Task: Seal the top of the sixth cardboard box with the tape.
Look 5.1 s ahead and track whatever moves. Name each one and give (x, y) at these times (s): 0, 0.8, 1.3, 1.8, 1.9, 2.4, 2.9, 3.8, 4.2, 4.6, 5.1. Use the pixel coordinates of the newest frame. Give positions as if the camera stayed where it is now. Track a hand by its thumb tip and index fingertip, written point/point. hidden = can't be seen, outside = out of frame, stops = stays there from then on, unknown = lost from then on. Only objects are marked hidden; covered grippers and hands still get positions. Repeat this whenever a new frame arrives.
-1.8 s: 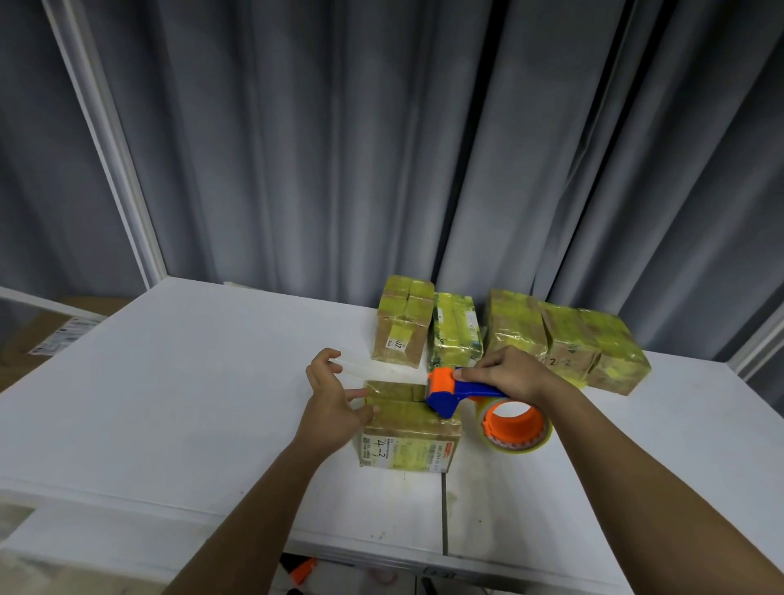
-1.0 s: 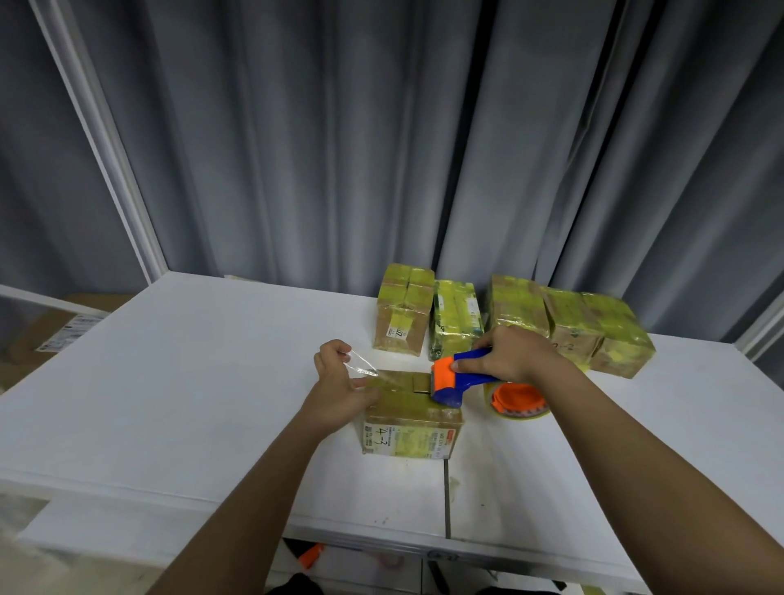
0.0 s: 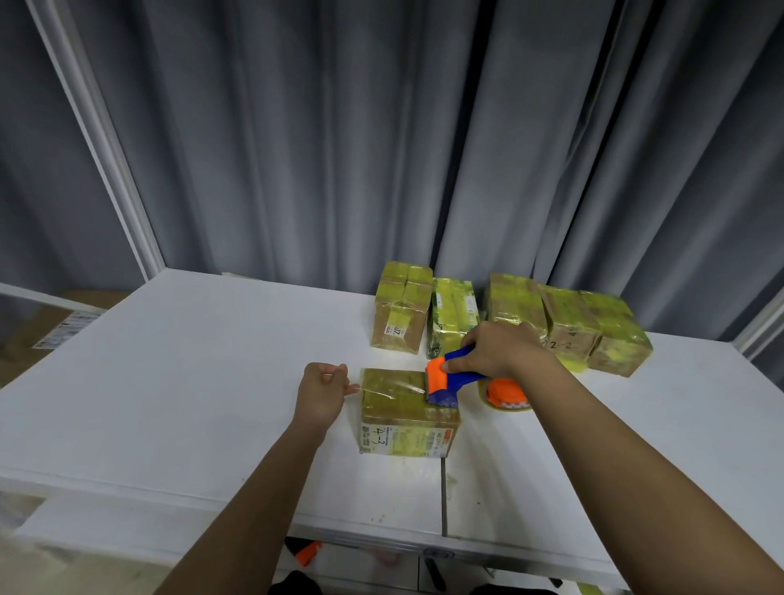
small cardboard box with yellow tape: (409, 412) (409, 412) (409, 412) (409, 412) (409, 412) (409, 412) (409, 412) (409, 412) (409, 413) (410, 414) (387, 409)
orange and blue tape dispenser: (481, 377) (480, 377) (480, 379) (481, 379) (481, 379) (481, 380) (481, 379) (482, 381) (482, 382) (484, 384) (468, 411)
left hand: (339, 364)/(337, 371) (341, 368)/(335, 377) (359, 383)/(360, 409) (342, 388)/(346, 381) (330, 375)/(341, 367) (353, 394)/(351, 388) (352, 401)/(334, 389) (335, 395)/(347, 402) (411, 382)/(404, 354) (420, 388)/(391, 355) (384, 364)/(371, 335)
right hand: (439, 358)/(462, 352) (439, 358)/(464, 353) (439, 359)/(466, 359) (439, 359)/(464, 357) (440, 359)/(464, 358) (440, 361)/(465, 359) (441, 363)/(467, 362) (442, 363)/(466, 364) (441, 362)/(465, 362) (443, 364)/(467, 366) (434, 370)/(465, 392)

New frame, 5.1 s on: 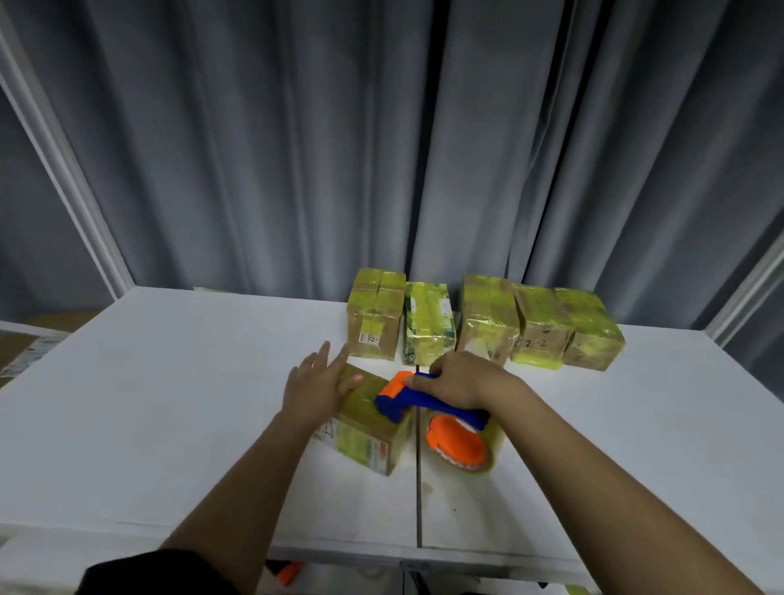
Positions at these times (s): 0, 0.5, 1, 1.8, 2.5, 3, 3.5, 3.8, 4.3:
small cardboard box with yellow tape: (361, 418) (370, 421) (369, 423) (373, 427) (361, 424) (359, 425) (360, 426) (357, 429) (349, 446)
orange and blue tape dispenser: (439, 417) (439, 416) (438, 423) (489, 468) (479, 458) (495, 455) (508, 456) (483, 461) (498, 433)
left hand: (356, 374)/(343, 344) (375, 374)/(369, 378) (376, 387)/(371, 361) (392, 393)/(381, 368) (387, 389)/(401, 384) (406, 404)/(389, 391) (411, 401)/(393, 392) (413, 403)/(389, 394) (393, 416)/(368, 418)
right hand: (403, 377)/(436, 397) (420, 427)/(428, 383) (442, 431)/(421, 378) (482, 483)/(465, 428) (470, 470)/(454, 424) (485, 443)/(485, 404) (488, 440)/(489, 405) (460, 452)/(474, 429) (472, 420)/(480, 390)

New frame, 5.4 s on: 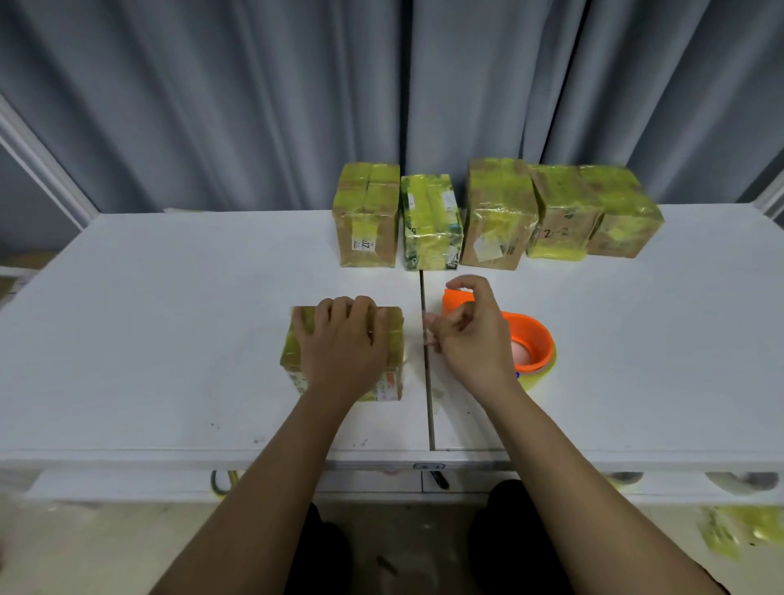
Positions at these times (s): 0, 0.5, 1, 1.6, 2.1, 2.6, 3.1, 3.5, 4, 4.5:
small cardboard box with yellow tape: (344, 353) (343, 351) (344, 352) (346, 348) (348, 350) (366, 341) (383, 322) stops
orange and blue tape dispenser: (502, 341) (502, 341) (502, 341) (502, 341) (502, 341) (502, 341) (495, 336) (479, 315) (454, 305) (423, 298)
left hand: (374, 313)/(365, 320) (377, 311)/(369, 315) (374, 316)/(366, 323) (371, 307)/(358, 263) (349, 305)/(334, 310) (348, 304)/(327, 280) (384, 346)/(369, 297) (365, 294)/(360, 305) (340, 316)/(356, 298) (319, 308)/(310, 284)
right hand: (435, 315)/(447, 290) (449, 331)/(437, 305) (412, 333)/(378, 340) (392, 314)/(379, 303) (384, 323)/(380, 318) (392, 319)/(396, 322) (476, 337)/(488, 294) (476, 337)/(471, 282) (452, 324)/(452, 267) (433, 321)/(423, 271)

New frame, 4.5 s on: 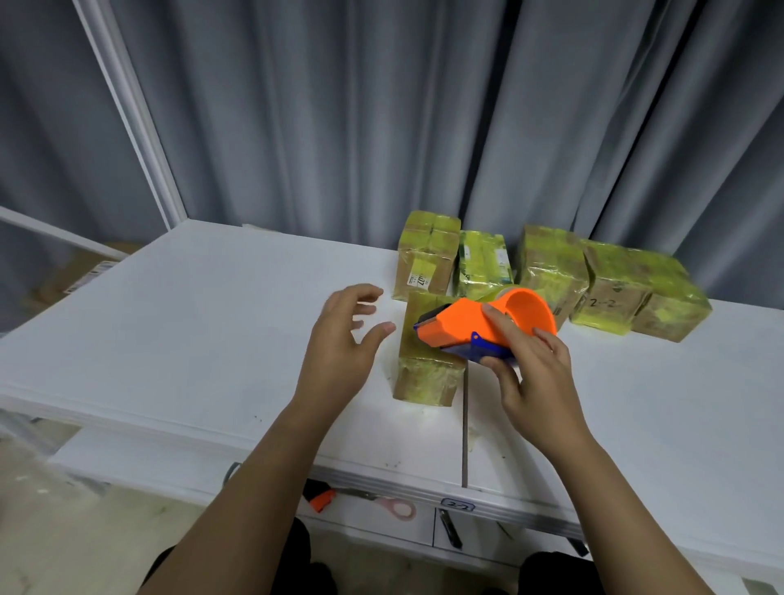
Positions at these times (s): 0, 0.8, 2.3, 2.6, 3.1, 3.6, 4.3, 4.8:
orange and blue tape dispenser: (486, 328) (479, 326) (535, 374) (559, 374) (540, 362) (523, 354) stops
left hand: (388, 320)/(385, 297) (386, 313)/(370, 317) (446, 312)/(440, 329) (427, 304)/(421, 321) (396, 326)/(387, 345) (384, 324)/(378, 342) (383, 326)/(376, 345) (387, 332)/(375, 352)
right hand: (488, 353)/(488, 304) (481, 353)/(479, 305) (530, 400)/(531, 349) (548, 376)/(554, 350) (512, 345)/(531, 342) (496, 336)/(513, 326) (486, 335)/(512, 330) (486, 337)/(514, 332)

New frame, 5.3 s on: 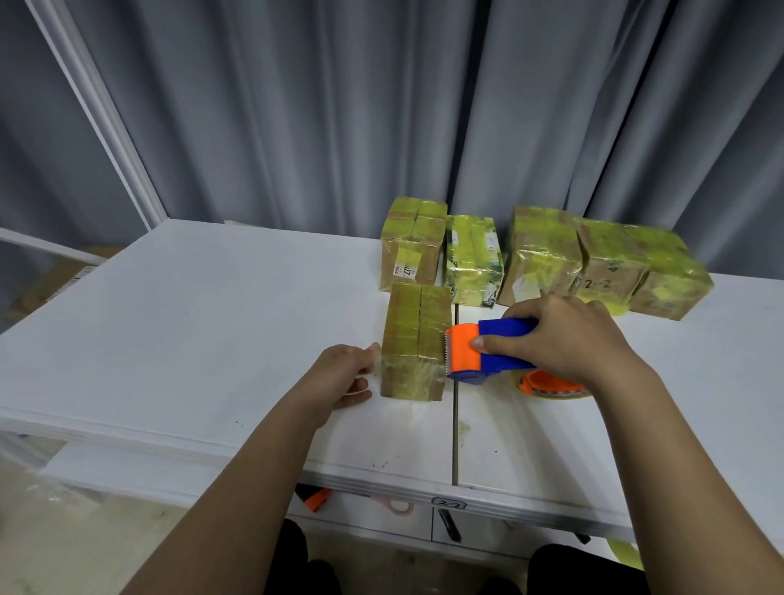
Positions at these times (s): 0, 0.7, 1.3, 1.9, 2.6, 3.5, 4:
small cardboard box with yellow tape: (415, 341) (418, 342) (418, 339) (422, 341) (411, 341) (401, 337) (396, 337)
orange and blue tape dispenser: (507, 352) (512, 356) (507, 377) (554, 396) (513, 386) (525, 376) (525, 363)
left hand: (379, 342)/(372, 360) (382, 320)/(394, 314) (434, 327)/(440, 300) (435, 332)/(447, 305) (440, 332)/(435, 299) (436, 325)/(412, 298) (438, 327)/(411, 301)
right hand: (474, 333)/(498, 322) (474, 338)/(499, 330) (500, 354)/(493, 357) (535, 368)/(531, 368) (490, 360)/(499, 351) (501, 345)/(510, 354) (497, 335)/(485, 330)

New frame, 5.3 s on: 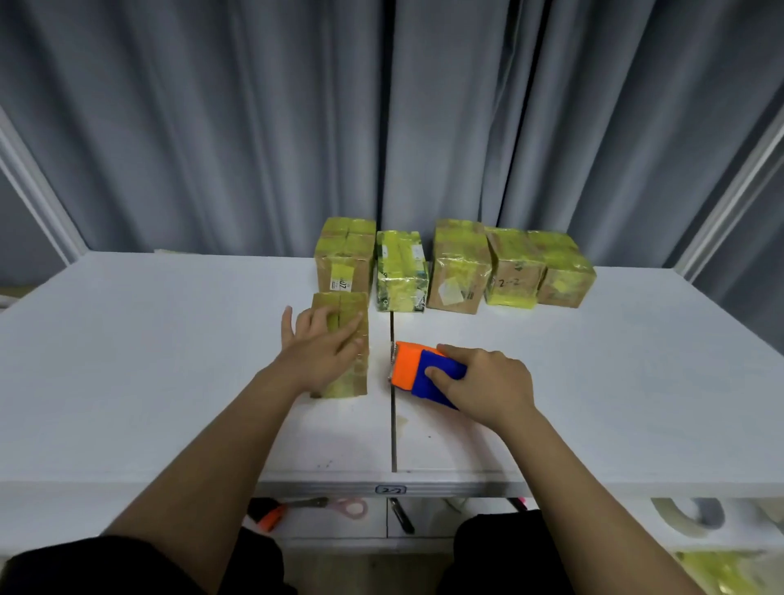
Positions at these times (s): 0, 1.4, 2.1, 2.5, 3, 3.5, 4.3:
small cardboard box with yellow tape: (339, 343) (337, 345) (320, 340) (325, 347) stops
orange and blue tape dispenser: (443, 377) (428, 395) (465, 357) (433, 363) (435, 374) stops
left hand: (358, 334)/(362, 311) (385, 351)/(359, 304) (363, 343)/(341, 305) (336, 328)/(343, 304) (330, 325)/(335, 305) (320, 329)/(328, 306) (334, 333)/(337, 307)
right hand: (430, 361)/(435, 336) (412, 377)/(432, 340) (441, 336)/(473, 315) (403, 362)/(415, 323) (356, 363)/(351, 348) (434, 338)/(430, 340) (354, 363)/(359, 349)

